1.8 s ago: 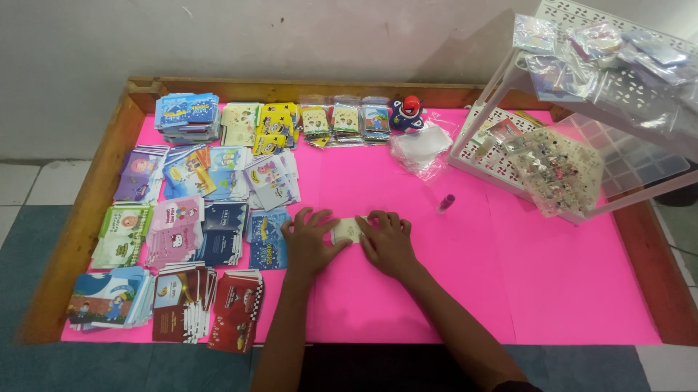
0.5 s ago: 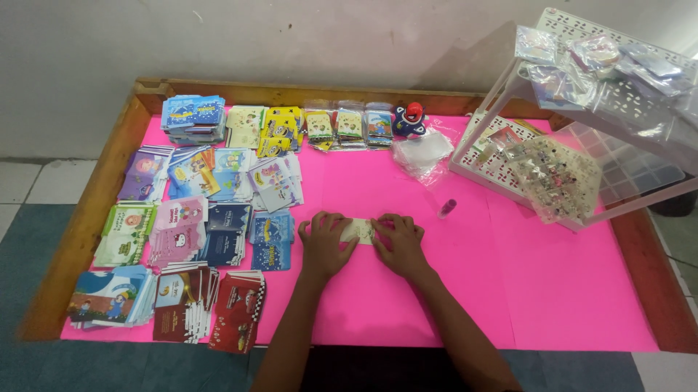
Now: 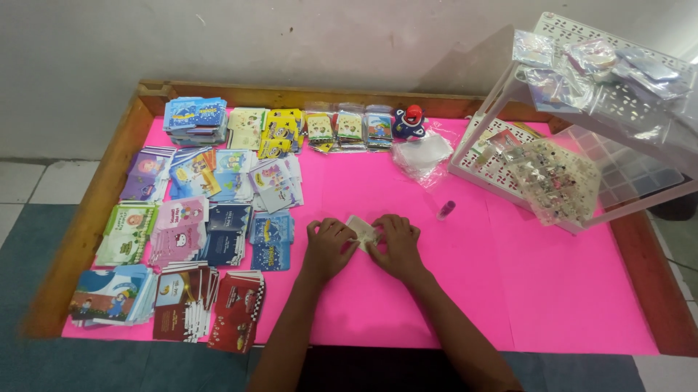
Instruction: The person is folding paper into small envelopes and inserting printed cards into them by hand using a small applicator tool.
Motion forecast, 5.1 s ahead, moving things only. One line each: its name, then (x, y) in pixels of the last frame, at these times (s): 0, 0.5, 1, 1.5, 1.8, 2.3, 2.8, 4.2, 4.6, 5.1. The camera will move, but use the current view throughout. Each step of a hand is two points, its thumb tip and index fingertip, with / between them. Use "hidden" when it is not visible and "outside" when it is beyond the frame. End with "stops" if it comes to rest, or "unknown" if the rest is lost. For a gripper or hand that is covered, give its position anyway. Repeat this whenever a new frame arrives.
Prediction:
cream printed mini envelope: (361, 231) (359, 226) (360, 235) (361, 230) (359, 230) (360, 231) (364, 231) (365, 252) (368, 264) (376, 245)
clear plastic sleeve: hidden hidden hidden hidden (423, 152) (404, 178) (377, 214) (355, 228) (350, 233) (363, 232)
left hand: (356, 242)/(354, 239) (373, 241)/(363, 239) (358, 237)/(354, 245) (357, 236)/(350, 245) (357, 236)/(348, 245) (356, 236)/(350, 243) (361, 236)/(359, 241) (349, 227)/(352, 226) (356, 231)/(342, 213) (352, 230)/(357, 231)
right hand: (368, 246)/(373, 226) (370, 241)/(368, 239) (368, 241)/(369, 242) (390, 172)/(397, 156) (414, 170)/(416, 163) (394, 175)/(390, 174) (386, 209)/(379, 198) (373, 249)/(373, 248) (373, 261)/(375, 257) (385, 241)/(388, 240)

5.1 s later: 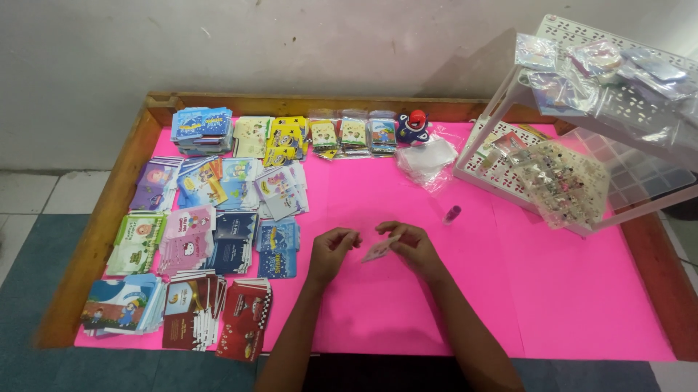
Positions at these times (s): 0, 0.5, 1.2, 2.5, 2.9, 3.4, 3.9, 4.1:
cream printed mini envelope: (378, 250) (383, 221) (386, 220) (375, 231) (369, 243) (367, 247) (363, 254) (366, 255)
right hand: (387, 247)/(390, 245) (391, 224)/(397, 224) (394, 222)/(397, 224) (382, 231)/(384, 229) (374, 236)/(376, 223) (377, 236)/(381, 228) (374, 240)/(377, 234) (376, 237)/(378, 235)

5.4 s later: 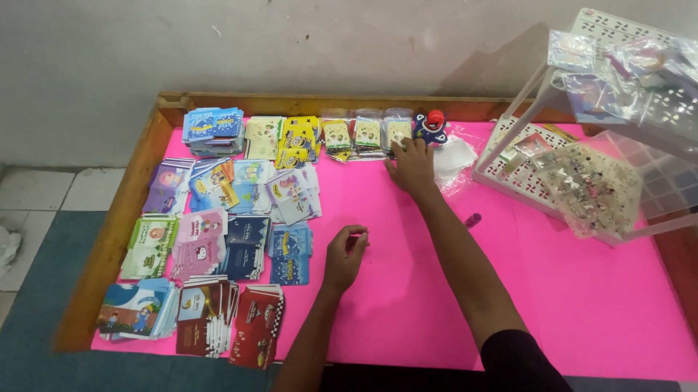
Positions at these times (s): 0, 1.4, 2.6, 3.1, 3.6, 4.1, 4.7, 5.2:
green and white envelope paper: (150, 248) (150, 248) (150, 248) (148, 238) (155, 234) (166, 191) (398, 227) (388, 224)
left hand: (365, 236)/(367, 231) (378, 244)/(379, 241) (178, 212)/(164, 213) (166, 218)/(143, 226) (142, 224)/(135, 221) (151, 193)/(150, 196) (377, 231)/(380, 230) (382, 246)/(381, 244)
right hand: (387, 159)/(394, 145) (396, 244)/(392, 237) (390, 248)/(387, 239) (389, 249)/(387, 240) (391, 248)/(388, 240) (390, 249)/(387, 239) (400, 239)/(398, 232) (393, 248)/(394, 245)

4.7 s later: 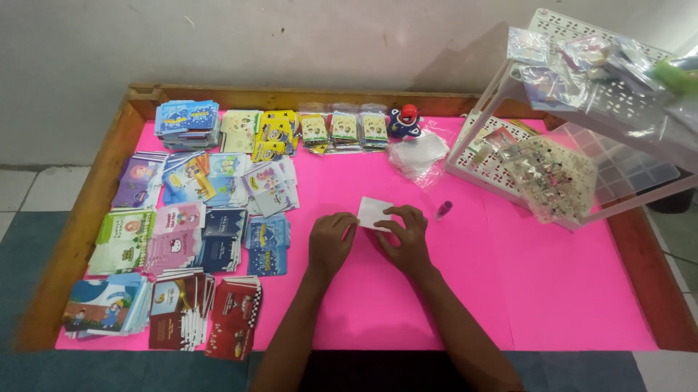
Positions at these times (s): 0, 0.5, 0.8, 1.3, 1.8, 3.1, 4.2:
green and white envelope paper: (374, 216) (364, 214) (362, 214) (362, 214) (362, 216) (353, 217) (369, 221)
left hand: (355, 224)/(357, 223) (360, 239)/(358, 237) (359, 236)/(358, 234) (360, 236)/(357, 236) (357, 240)/(356, 232) (358, 244)/(369, 230) (361, 242)/(356, 236)

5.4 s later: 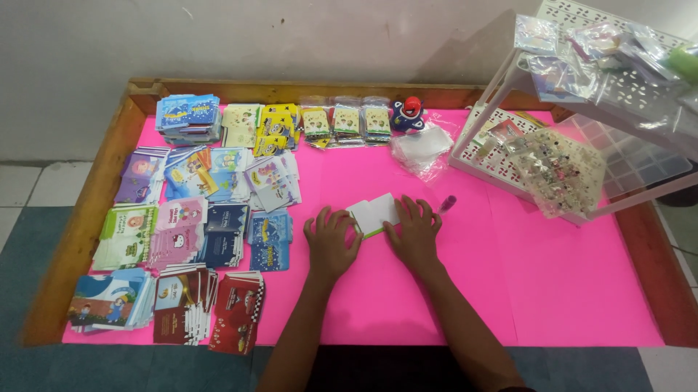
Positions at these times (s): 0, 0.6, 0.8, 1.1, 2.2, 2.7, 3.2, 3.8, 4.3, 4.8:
left hand: (362, 235)/(354, 225) (363, 235)/(359, 230) (363, 237)/(361, 232) (362, 238)/(359, 229) (369, 239)/(357, 211) (370, 240)/(357, 212) (370, 240)/(357, 213) (368, 241)/(362, 223) stops
right hand: (385, 221)/(395, 202) (380, 227)/(385, 198) (368, 236)/(367, 221) (369, 237)/(367, 225) (374, 238)/(366, 227) (375, 238)/(365, 228) (376, 238)/(366, 228) (384, 230)/(372, 224) (389, 232)/(381, 227) (389, 230)/(381, 212)

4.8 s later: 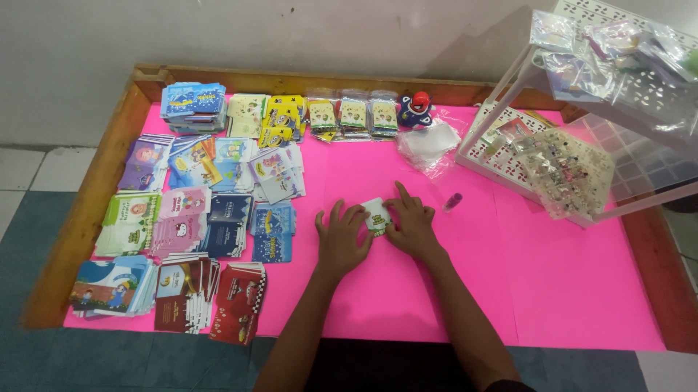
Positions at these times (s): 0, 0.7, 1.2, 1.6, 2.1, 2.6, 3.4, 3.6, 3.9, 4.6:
green and white envelope paper: (376, 217) (377, 214) (374, 233) (369, 230) (370, 227) (369, 226) (369, 227) (369, 225) (366, 226) (362, 226)
small purple glue stick: (453, 201) (453, 201) (453, 201) (453, 201) (401, 223) (394, 227) (397, 224) (385, 245) (399, 226) (383, 220)
left hand: (370, 234)/(367, 216) (371, 229)/(367, 216) (372, 233)/(365, 206) (360, 224)/(360, 221) (358, 222)/(355, 221) stops
right hand: (394, 227)/(387, 208) (373, 236)/(377, 210) (388, 221)/(383, 224) (443, 200)/(482, 190) (393, 226)/(388, 214) (383, 228)/(383, 220) (387, 226)/(387, 218) (371, 251)/(370, 242) (388, 228)/(387, 216) (373, 223)/(371, 211)

